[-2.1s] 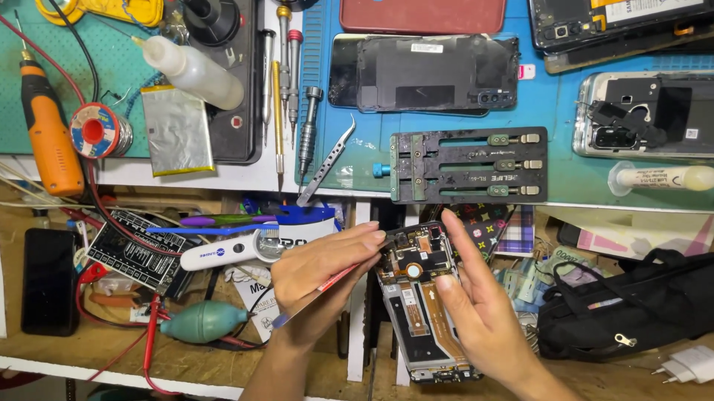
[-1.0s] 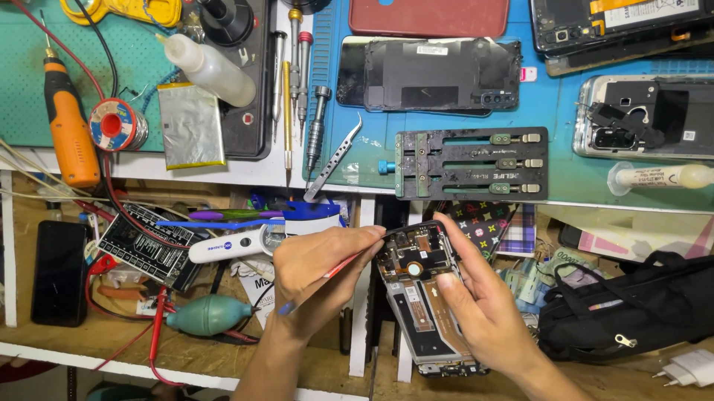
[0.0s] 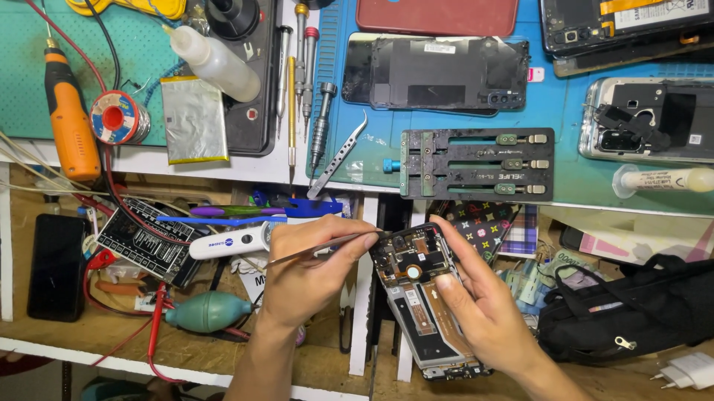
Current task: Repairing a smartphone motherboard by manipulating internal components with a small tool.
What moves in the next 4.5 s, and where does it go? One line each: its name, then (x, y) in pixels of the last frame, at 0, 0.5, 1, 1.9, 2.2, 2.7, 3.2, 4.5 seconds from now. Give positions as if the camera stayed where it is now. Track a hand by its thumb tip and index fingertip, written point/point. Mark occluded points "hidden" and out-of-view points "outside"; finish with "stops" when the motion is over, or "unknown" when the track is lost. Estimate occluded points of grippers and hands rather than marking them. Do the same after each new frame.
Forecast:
opened smartphone with exposed motherboard: (427, 301) (428, 300) (441, 286) (448, 283) stops
flat metal Kaisi opening tool: (324, 247) (321, 250) (277, 252) (295, 262) (296, 259) (303, 260) (328, 256) (333, 286)
left hand: (375, 237)/(375, 232) (374, 239)/(376, 233) (322, 224)/(314, 214) (342, 232)/(337, 224) (344, 230)/(340, 223) (351, 234)/(346, 223) (371, 244)/(370, 233) (386, 252)/(379, 245)
right hand: (441, 278)/(440, 221) (441, 278)/(442, 220) (460, 264)/(473, 204) (467, 258)/(484, 201) (470, 257)/(492, 199) (472, 254)/(482, 199) (471, 257)/(483, 200) (478, 274)/(507, 219)

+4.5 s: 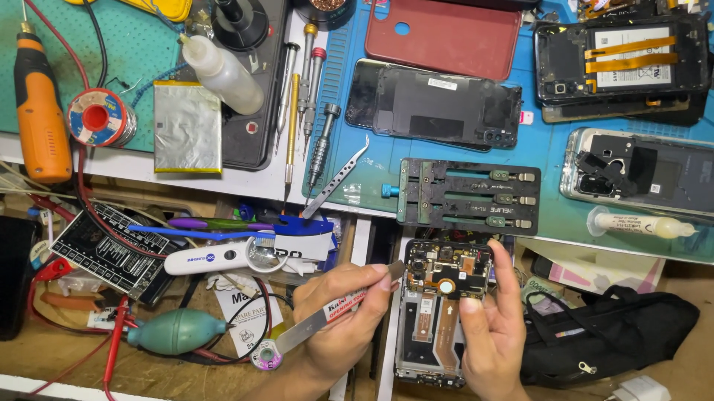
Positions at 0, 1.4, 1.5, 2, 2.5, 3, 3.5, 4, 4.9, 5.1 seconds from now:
flat metal Kaisi opening tool: (332, 311) (343, 316) (341, 294) (342, 275) (340, 274) (340, 287) (328, 302) (336, 308) (340, 310) (322, 299)
right hand: (469, 300)/(496, 247) (465, 299)/(492, 246) (469, 295)/(494, 242) (470, 290)/(492, 235) (470, 290)/(488, 233) (466, 288)/(483, 232) (465, 290)/(487, 235) (461, 299)/(484, 243) (457, 295)/(483, 238) (450, 296)/(461, 244)

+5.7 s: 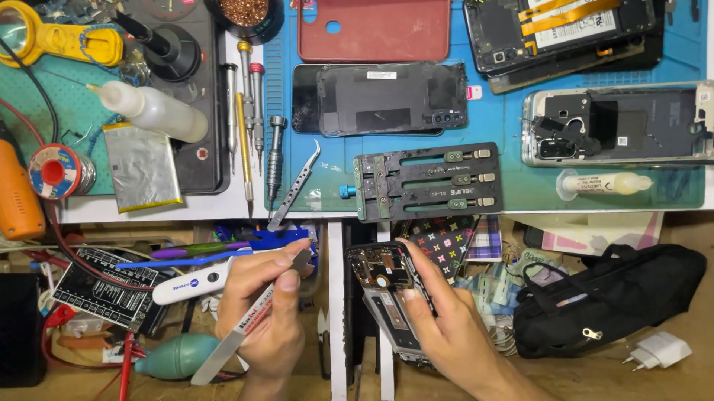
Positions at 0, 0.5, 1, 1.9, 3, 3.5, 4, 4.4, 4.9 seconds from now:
opened smartphone with exposed motherboard: (393, 301) (393, 304) (402, 345) (418, 364) (400, 346) (413, 346) (405, 338) stops
flat metal Kaisi opening tool: (252, 317) (285, 347) (301, 325) (269, 276) (279, 300) (278, 293) (286, 315) (303, 354) (339, 362)
left hand: (287, 276)/(283, 266) (306, 330)/(310, 328) (352, 335)/(361, 315) (301, 282)/(311, 271) (314, 293)/(324, 280) (311, 290)/(323, 274) (326, 302)/(326, 288) (340, 320)/(347, 301) (353, 331)/(364, 310)
right hand: (411, 296)/(406, 243) (408, 294)/(401, 240) (397, 329)/(367, 287) (411, 335)/(379, 296) (405, 323)/(373, 289) (415, 316)/(392, 274) (410, 310)/(390, 263) (406, 311)/(387, 262) (403, 310)/(386, 262)

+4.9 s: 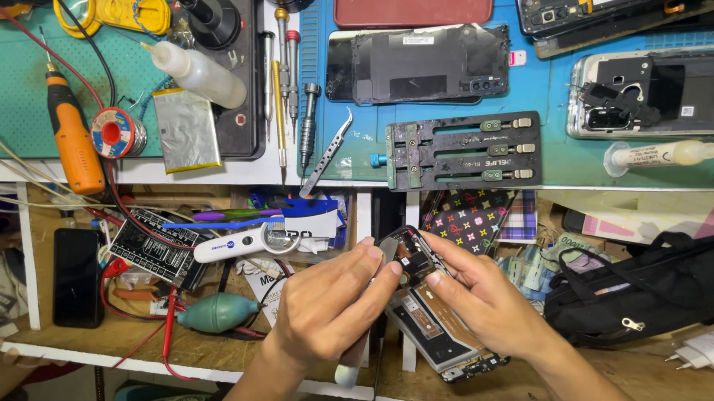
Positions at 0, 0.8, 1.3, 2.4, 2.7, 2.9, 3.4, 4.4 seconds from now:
flat metal Kaisi opening tool: (366, 314) (321, 287) (313, 263) (320, 302) (321, 302) (322, 305) (338, 316) (352, 312)
left hand: (381, 287)/(392, 269) (366, 256)/(376, 248) (354, 251)/(361, 244) (362, 273)/(368, 260) (364, 272)/(369, 258) (364, 272)/(369, 258) (366, 276)/(379, 263) (368, 281)/(381, 266)

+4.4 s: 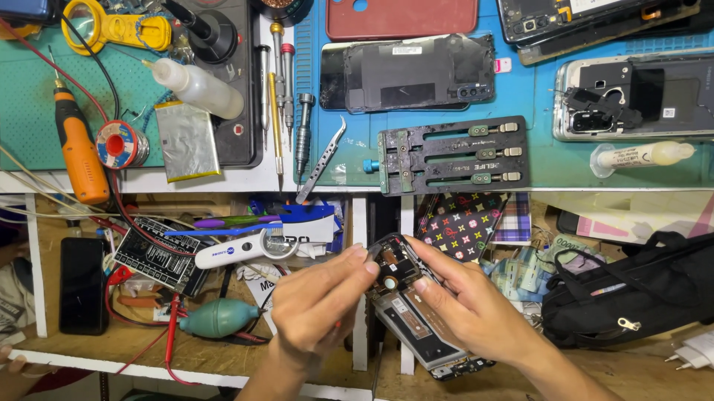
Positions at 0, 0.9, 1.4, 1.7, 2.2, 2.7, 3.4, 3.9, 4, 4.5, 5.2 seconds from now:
opened smartphone with exposed motherboard: (418, 307) (417, 311) (417, 312) (416, 312) (416, 311) (419, 307) (424, 297) (423, 292) (420, 296) (425, 294) (428, 294)
flat metal Kaisi opening tool: (344, 312) (308, 279) (309, 268) (307, 259) (309, 235) (315, 219) (329, 179) (337, 164) stops
left hand: (360, 282)/(373, 268) (353, 258)/(361, 251) (352, 254)/(356, 247) (348, 251)/(353, 244) (343, 238)/(349, 230) (350, 228)/(357, 226) (307, 214)/(310, 184) (409, 277)/(397, 221) (423, 274)/(406, 206) (413, 264)/(443, 200) (415, 264)/(443, 198)
right hand: (417, 281)/(401, 235) (418, 285)/(402, 237) (416, 287)/(402, 239) (416, 286)/(402, 240) (418, 286)/(406, 241) (424, 280)/(413, 234) (431, 266)/(420, 218) (428, 262)/(421, 215) (429, 261)/(430, 214) (427, 259)/(419, 216) (434, 261)/(418, 216)

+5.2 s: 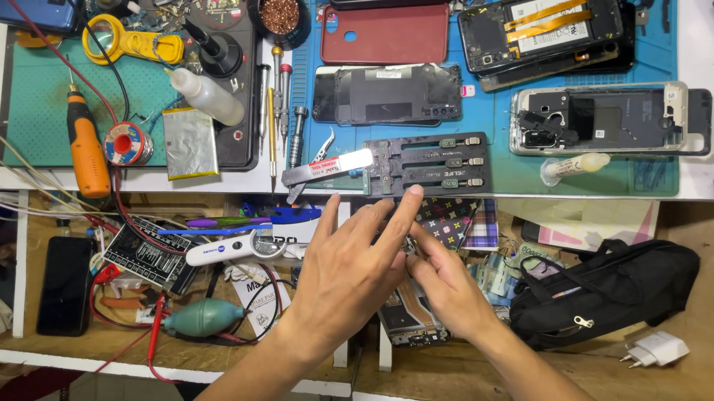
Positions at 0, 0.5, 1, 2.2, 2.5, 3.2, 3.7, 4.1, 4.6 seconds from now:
left hand: (393, 254)/(415, 190) (390, 252)/(417, 194) (389, 250)/(417, 190) (390, 246)/(397, 186) (401, 242)/(399, 193) (374, 262)/(330, 163) (382, 272)/(309, 191) (375, 262)/(312, 198) (377, 261)/(294, 213)
right hand: (410, 254)/(397, 216) (409, 252)/(392, 215) (408, 248)/(397, 217) (407, 250)/(400, 210) (409, 247)/(403, 213) (411, 246)/(404, 210) (422, 247)/(415, 207) stops

